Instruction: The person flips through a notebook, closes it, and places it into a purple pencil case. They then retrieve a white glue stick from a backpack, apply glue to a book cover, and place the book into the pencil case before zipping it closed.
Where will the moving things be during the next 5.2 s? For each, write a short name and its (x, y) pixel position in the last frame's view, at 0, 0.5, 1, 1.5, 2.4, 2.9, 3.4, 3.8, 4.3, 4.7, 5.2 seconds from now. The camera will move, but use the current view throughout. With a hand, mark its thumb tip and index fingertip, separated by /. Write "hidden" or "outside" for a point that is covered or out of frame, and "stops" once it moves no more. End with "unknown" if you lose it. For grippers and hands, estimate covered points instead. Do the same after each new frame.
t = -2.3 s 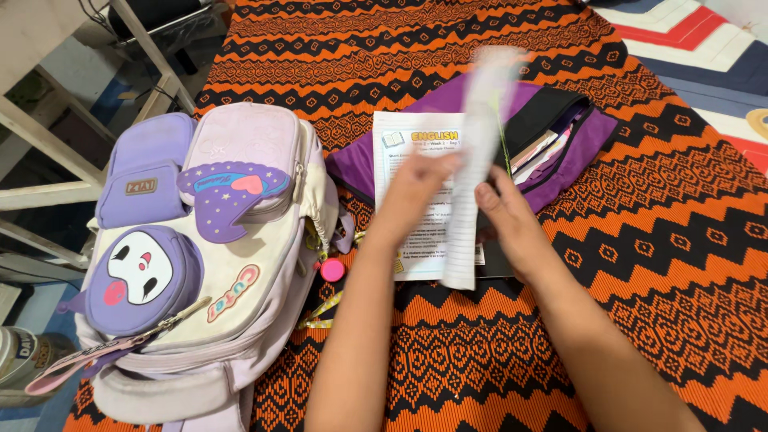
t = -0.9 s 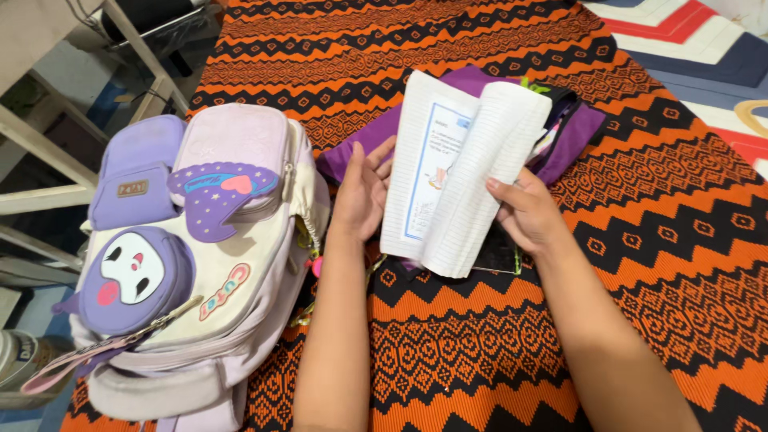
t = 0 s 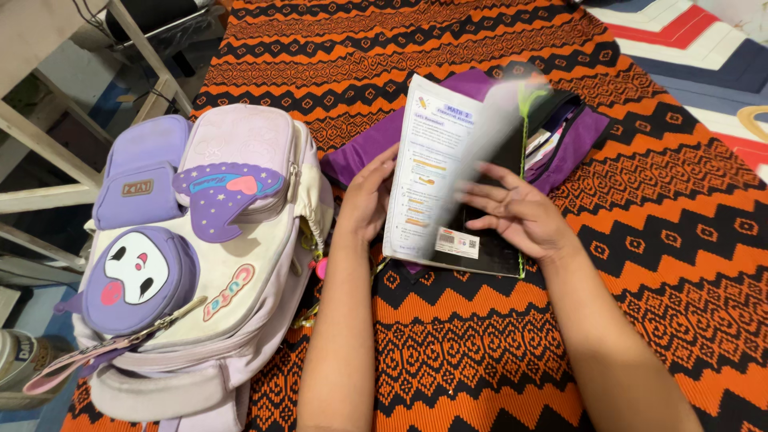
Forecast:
black notebook with green tassel: (466, 180) (519, 178) (493, 163) (493, 162) (517, 173) (486, 174) (477, 176) (471, 179) (464, 175) (468, 180) (462, 188)
left hand: (390, 162)/(403, 144) (503, 213)/(479, 124) (349, 162)/(348, 131) (379, 172)/(373, 143) (405, 186)/(403, 178) (378, 170)/(353, 157) (376, 174)/(381, 178) (371, 180)/(371, 192) (361, 178)/(329, 136) (422, 168)/(419, 153) (382, 178)/(365, 147)
right hand: (496, 204)/(475, 168) (509, 173)/(519, 149) (665, 153)/(663, 136) (603, 189)/(623, 178) (441, 240)/(443, 179) (612, 181)/(637, 161) (622, 169)/(628, 168) (542, 190)/(609, 171) (530, 195)/(592, 146) (571, 171)/(576, 164) (565, 181)/(598, 154)

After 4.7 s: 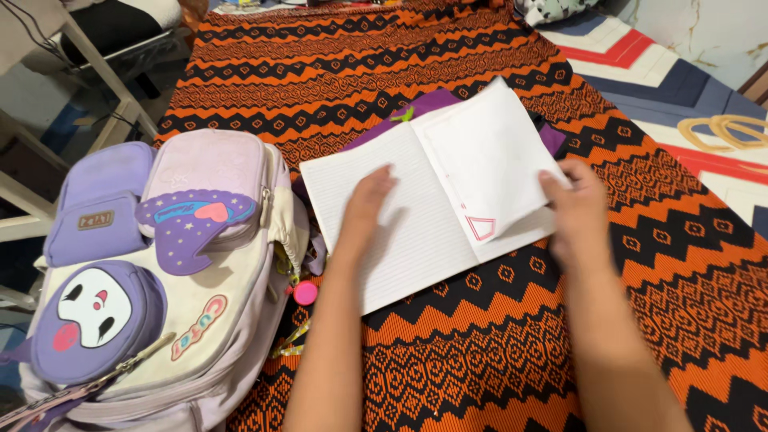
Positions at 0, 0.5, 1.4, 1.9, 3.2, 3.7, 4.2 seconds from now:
black notebook with green tassel: (442, 192) (437, 200) (436, 204) (462, 204) (457, 206) (456, 205) (465, 195)
left hand: (396, 183)/(392, 168) (358, 194)/(340, 164) (332, 189)/(317, 164) (354, 186)/(353, 173) (450, 213)/(430, 140) (394, 191)/(403, 193) (427, 174)/(429, 177)
right hand: (539, 179)/(543, 172) (535, 188)/(563, 161) (542, 187)/(559, 178) (599, 167)/(590, 158) (481, 191)/(473, 178) (493, 187)/(488, 167) (572, 168)/(549, 141)

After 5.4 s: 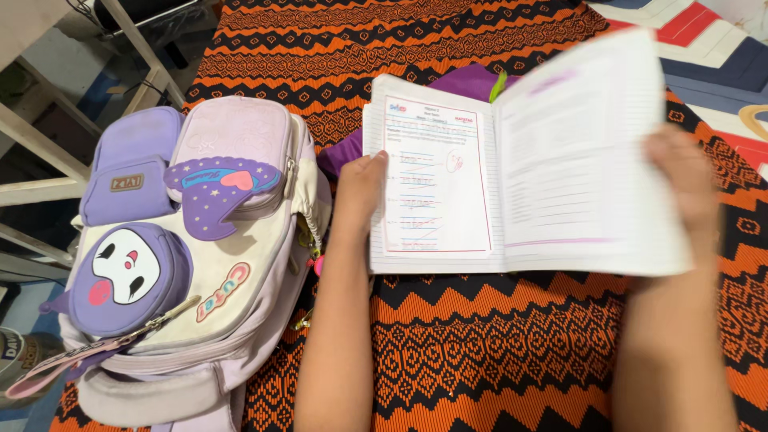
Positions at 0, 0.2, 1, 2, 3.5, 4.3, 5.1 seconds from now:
black notebook with green tassel: (504, 180) (510, 185) (499, 165) (508, 185) (452, 161) (496, 167) (448, 153)
left hand: (384, 156)/(397, 167) (386, 160)/(392, 170) (373, 153)/(379, 157) (418, 168)/(422, 166) (361, 140)/(400, 152) (439, 172)/(432, 152) (370, 142)/(404, 134)
right hand: (649, 143)/(632, 133) (681, 151)/(659, 147) (645, 143)/(643, 145) (592, 141)/(598, 137) (488, 157)/(484, 152) (650, 139)/(619, 129) (503, 166)/(492, 151)

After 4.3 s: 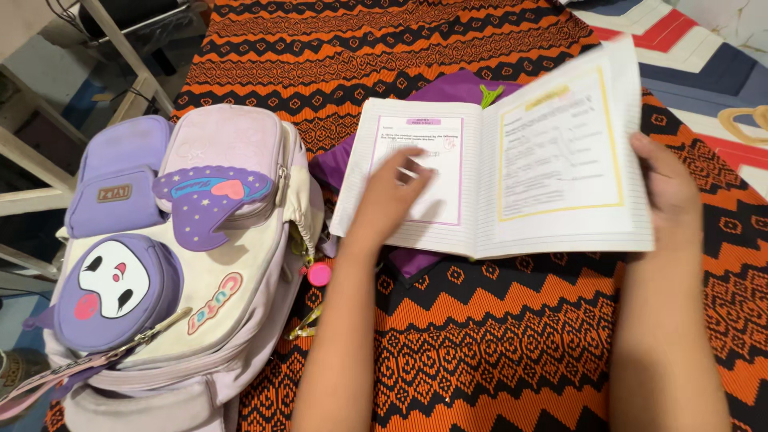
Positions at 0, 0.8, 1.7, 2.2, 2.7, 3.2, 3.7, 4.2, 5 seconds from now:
black notebook with green tassel: (486, 172) (439, 158) (442, 156) (451, 156) (510, 188) (501, 187) (507, 187) (492, 175) (496, 179)
left hand: (430, 177)/(423, 158) (362, 149)/(396, 140) (358, 150)/(391, 135) (364, 156)/(396, 154) (412, 180)/(417, 180) (495, 176)/(514, 178) (390, 163)/(401, 168) (383, 160)/(389, 149) (388, 158)/(401, 156)
right hand: (635, 141)/(605, 132) (492, 171)/(482, 156) (497, 171)/(484, 159) (521, 163)/(509, 150) (654, 173)/(677, 129) (554, 202)/(571, 114) (636, 173)/(628, 154) (619, 160)/(611, 153) (608, 176)/(622, 143)

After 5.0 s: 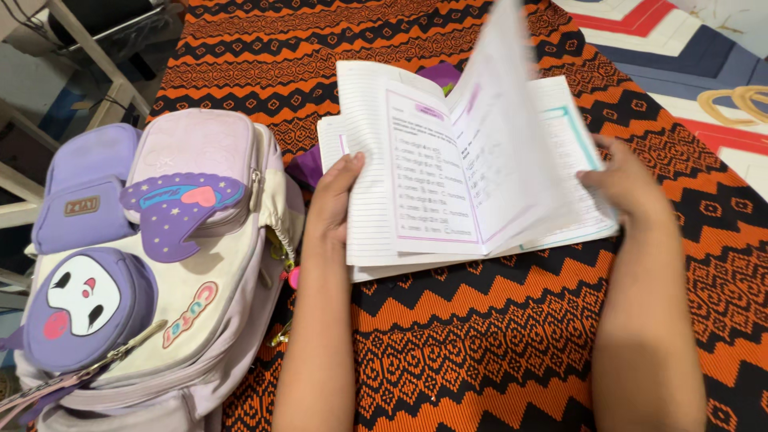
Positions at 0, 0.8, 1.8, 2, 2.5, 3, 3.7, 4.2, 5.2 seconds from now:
black notebook with green tassel: (470, 174) (473, 179) (456, 180) (454, 180) (452, 184) (453, 183) (456, 185) (465, 186) (399, 189)
left hand: (359, 158)/(374, 156) (404, 162)/(413, 165) (325, 168)/(315, 154) (318, 161)/(342, 159) (316, 161)/(342, 162) (318, 161)/(345, 160) (320, 161)/(345, 162) (329, 163)/(341, 160) (346, 167)/(351, 152)
right hand: (580, 166)/(592, 133) (612, 134)/(588, 152) (575, 135)/(547, 128) (463, 169)/(443, 163) (433, 201)/(425, 197) (434, 205)/(418, 191) (441, 193)/(440, 163) (589, 160)/(602, 154) (435, 199)/(428, 191)

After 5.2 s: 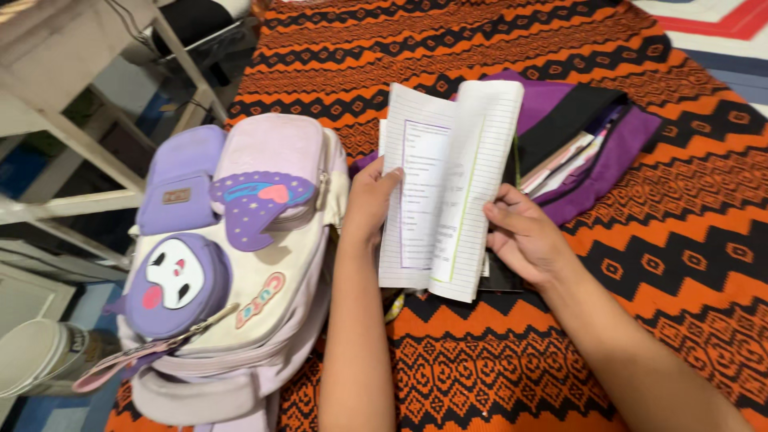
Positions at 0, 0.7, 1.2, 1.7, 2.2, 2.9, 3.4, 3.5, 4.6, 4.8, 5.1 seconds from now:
black notebook with green tassel: (454, 192) (453, 192) (456, 192) (457, 194) (459, 195) (463, 204) (593, 137) (575, 108) (566, 190) (522, 187) (656, 293)
purple and black zippered pencil case: (554, 138) (554, 138) (554, 138) (554, 138) (554, 138) (554, 138) (554, 138) (554, 138) (494, 132) (490, 129) (497, 141)
left hand: (402, 168)/(407, 153) (385, 156)/(395, 153) (385, 161)/(394, 150) (385, 156)/(395, 154) (384, 158)/(394, 153) (390, 164)/(393, 159) (567, 212)/(586, 163) (581, 195)/(603, 159) (434, 197)/(432, 181) (427, 200)/(429, 180) (461, 196)/(462, 189)
right hand: (492, 204)/(485, 195) (496, 207)/(485, 196) (500, 207)/(486, 194) (503, 209)/(487, 196) (503, 209)/(484, 196) (489, 210)/(476, 207) (633, 141)/(590, 134) (657, 141)/(636, 105) (619, 179)/(608, 164) (580, 174)/(572, 156) (736, 253)/(688, 220)

